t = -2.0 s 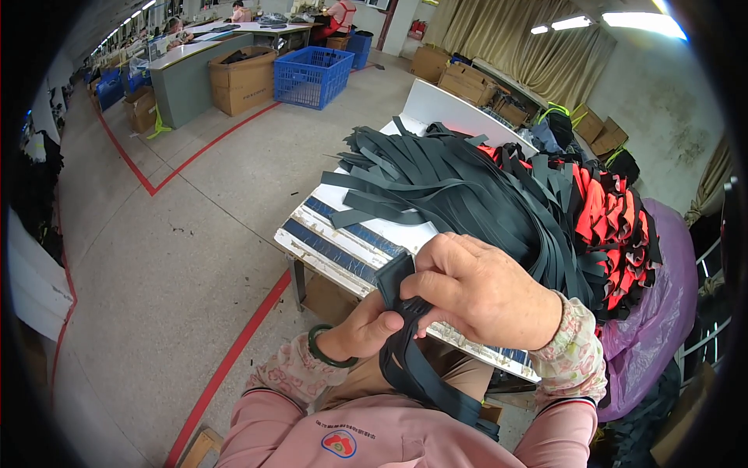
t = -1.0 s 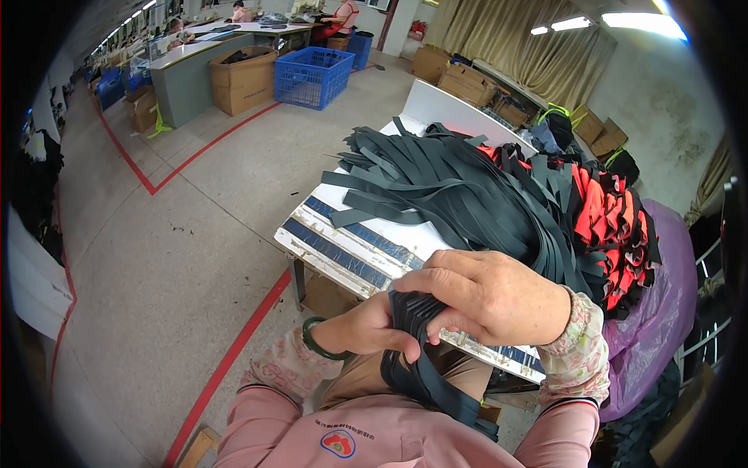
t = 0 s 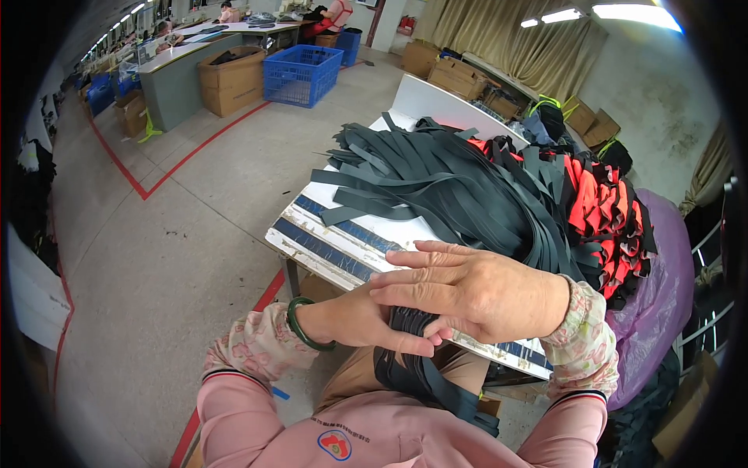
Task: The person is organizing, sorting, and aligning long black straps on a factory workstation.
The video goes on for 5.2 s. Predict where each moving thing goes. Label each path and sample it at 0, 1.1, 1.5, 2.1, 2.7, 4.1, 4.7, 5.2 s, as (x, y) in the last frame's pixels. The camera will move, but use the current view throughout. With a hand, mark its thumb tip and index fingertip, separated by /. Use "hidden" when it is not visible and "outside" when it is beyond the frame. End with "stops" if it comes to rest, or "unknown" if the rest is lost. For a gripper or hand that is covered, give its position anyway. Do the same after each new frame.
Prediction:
left hand: (427, 357)/(443, 334) (432, 345)/(450, 311) (426, 347)/(445, 311) (429, 368)/(448, 333) (428, 357)/(448, 318) (429, 383)/(450, 342) (424, 368)/(455, 317) (431, 364)/(457, 329)
right hand: (435, 346)/(381, 294) (457, 334)/(403, 253) (460, 329)/(440, 294) (435, 323)/(439, 305) (450, 343)/(421, 300) (426, 328)/(431, 311) (454, 345)/(415, 306) (442, 339)/(405, 303)

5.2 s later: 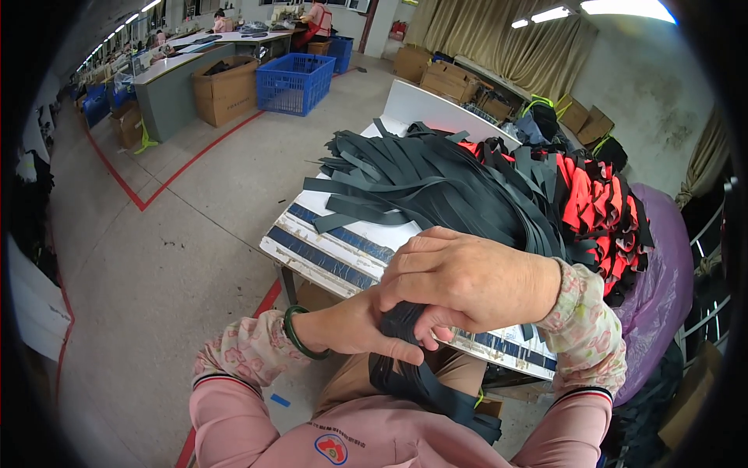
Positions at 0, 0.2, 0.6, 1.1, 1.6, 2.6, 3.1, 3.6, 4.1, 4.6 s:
bundle of long black straps: (421, 386) (420, 388) (425, 386) (452, 380) (565, 360) (623, 354) (548, 295) (577, 300) (483, 281) (408, 300)
left hand: (419, 365)/(445, 330) (420, 359)/(438, 325) (421, 357)/(435, 330) (450, 319)/(446, 297) (648, 243)/(640, 247) (723, 288)/(723, 276) unknown
right hand: (428, 341)/(389, 305) (421, 339)/(370, 285) (424, 336)/(374, 284) (433, 307)/(406, 266) (538, 361)/(560, 282) (523, 388)/(535, 375) (496, 398)/(508, 386) (475, 407)/(483, 398) (483, 419)/(489, 408) (544, 381)/(547, 375)

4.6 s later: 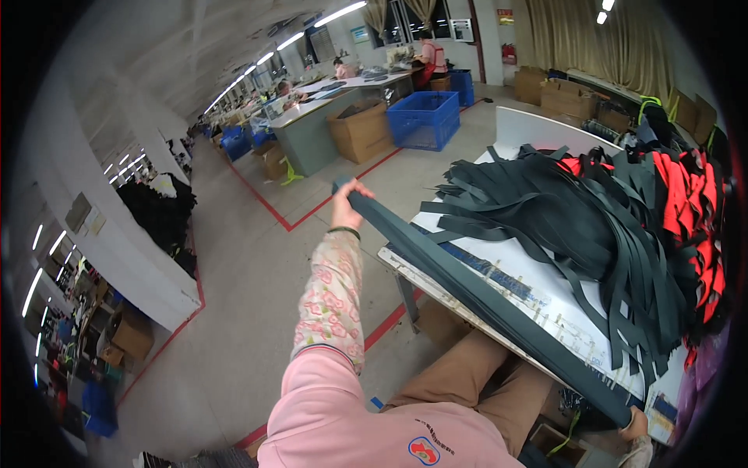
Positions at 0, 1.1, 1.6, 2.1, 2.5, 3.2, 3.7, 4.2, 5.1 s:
bundle of long black straps: (479, 298) (509, 325) (477, 302) (459, 290) (454, 286) (448, 282) (446, 288) (483, 304) (515, 326)
left hand: (355, 179)/(355, 189) (405, 241)/(405, 244) (409, 246)/(409, 246) (411, 246)/(413, 241) (411, 271)/(409, 263) (414, 252)/(412, 246) (418, 259)/(417, 255) (409, 259)/(410, 253) (482, 322)/(489, 310)
right hand: (623, 425)/(628, 418) (649, 425)/(654, 412) (485, 282)/(484, 268) (431, 268)/(431, 256) (427, 259)/(429, 250) (427, 258)/(432, 251) (427, 268)/(423, 247) (520, 343)/(519, 322) (516, 343)/(519, 333)

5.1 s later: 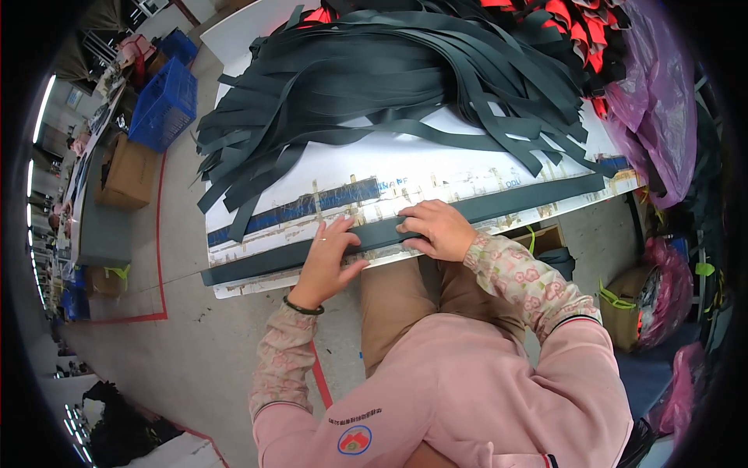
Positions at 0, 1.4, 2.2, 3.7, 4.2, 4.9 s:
bundle of long black straps: (395, 230) (473, 206) (471, 196) (478, 190) (437, 209) (387, 231)
left hand: (360, 258)/(354, 242) (340, 257)/(339, 244) (319, 255)/(314, 244) (309, 251)/(309, 245) (342, 248)/(345, 242) (356, 252)/(358, 244)
right hand: (413, 243)/(406, 232) (542, 206)/(535, 180) (543, 168)/(544, 173) (559, 149)/(553, 160) (493, 154)/(493, 155) (410, 208)/(414, 198)

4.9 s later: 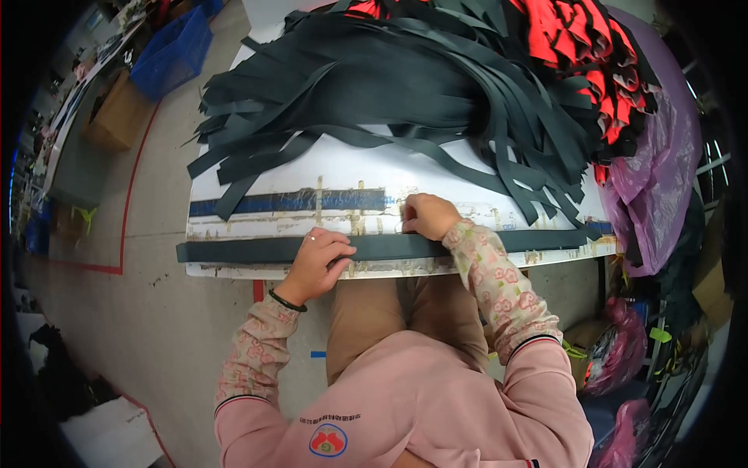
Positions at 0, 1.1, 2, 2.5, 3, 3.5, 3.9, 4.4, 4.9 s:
bundle of long black straps: (383, 247) (360, 248) (419, 246) (432, 246) (429, 246) (379, 246) (361, 249) (389, 246) (427, 245)
small white marking chalk: (409, 213) (365, 252) (474, 246) (470, 247) (463, 251) (396, 254) (365, 255) (424, 245) (465, 250)
left hand: (347, 261)/(352, 253) (354, 262)/(351, 257) (347, 262)/(344, 258) (340, 259)/(338, 254) (342, 260)/(339, 255) (335, 246)/(338, 240) (350, 257)/(349, 248) (352, 259)/(348, 248) (345, 259)/(340, 247)
right hand: (407, 228)/(412, 219) (367, 255)/(369, 248) (477, 246)/(478, 242) (466, 248)/(468, 246) (467, 253)/(466, 249) (397, 255)/(393, 242) (367, 254)/(369, 247) (428, 243)/(428, 241) (468, 250)/(469, 247)

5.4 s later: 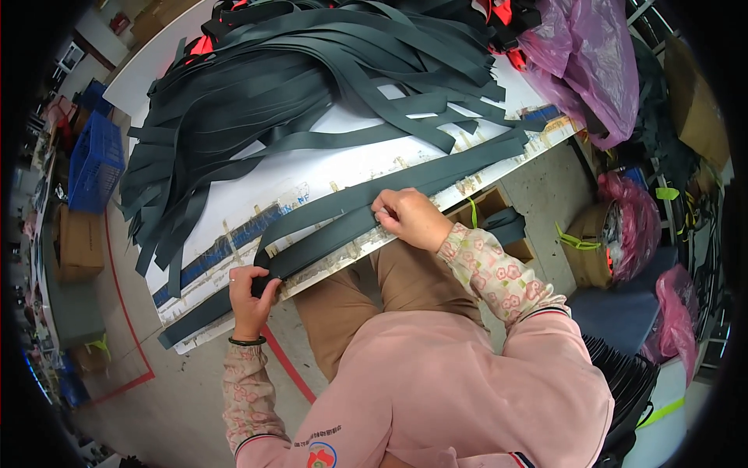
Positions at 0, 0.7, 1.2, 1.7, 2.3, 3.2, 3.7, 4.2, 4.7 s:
bundle of long black straps: (342, 228) (336, 226) (296, 251) (292, 256) (341, 228) (342, 228) (372, 203) (298, 254) (289, 260)
small white marking chalk: (381, 213) (341, 259) (288, 269) (293, 272) (384, 216) (381, 219) (308, 242) (293, 265) (289, 270)
right hand: (381, 216)/(383, 213) (341, 260)/(334, 251) (288, 271)/(286, 265) (296, 268)/(295, 264) (386, 216)/(387, 213) (385, 217)/(382, 215) (305, 248)/(295, 224) (293, 265)/(293, 258) (291, 271)/(290, 265)

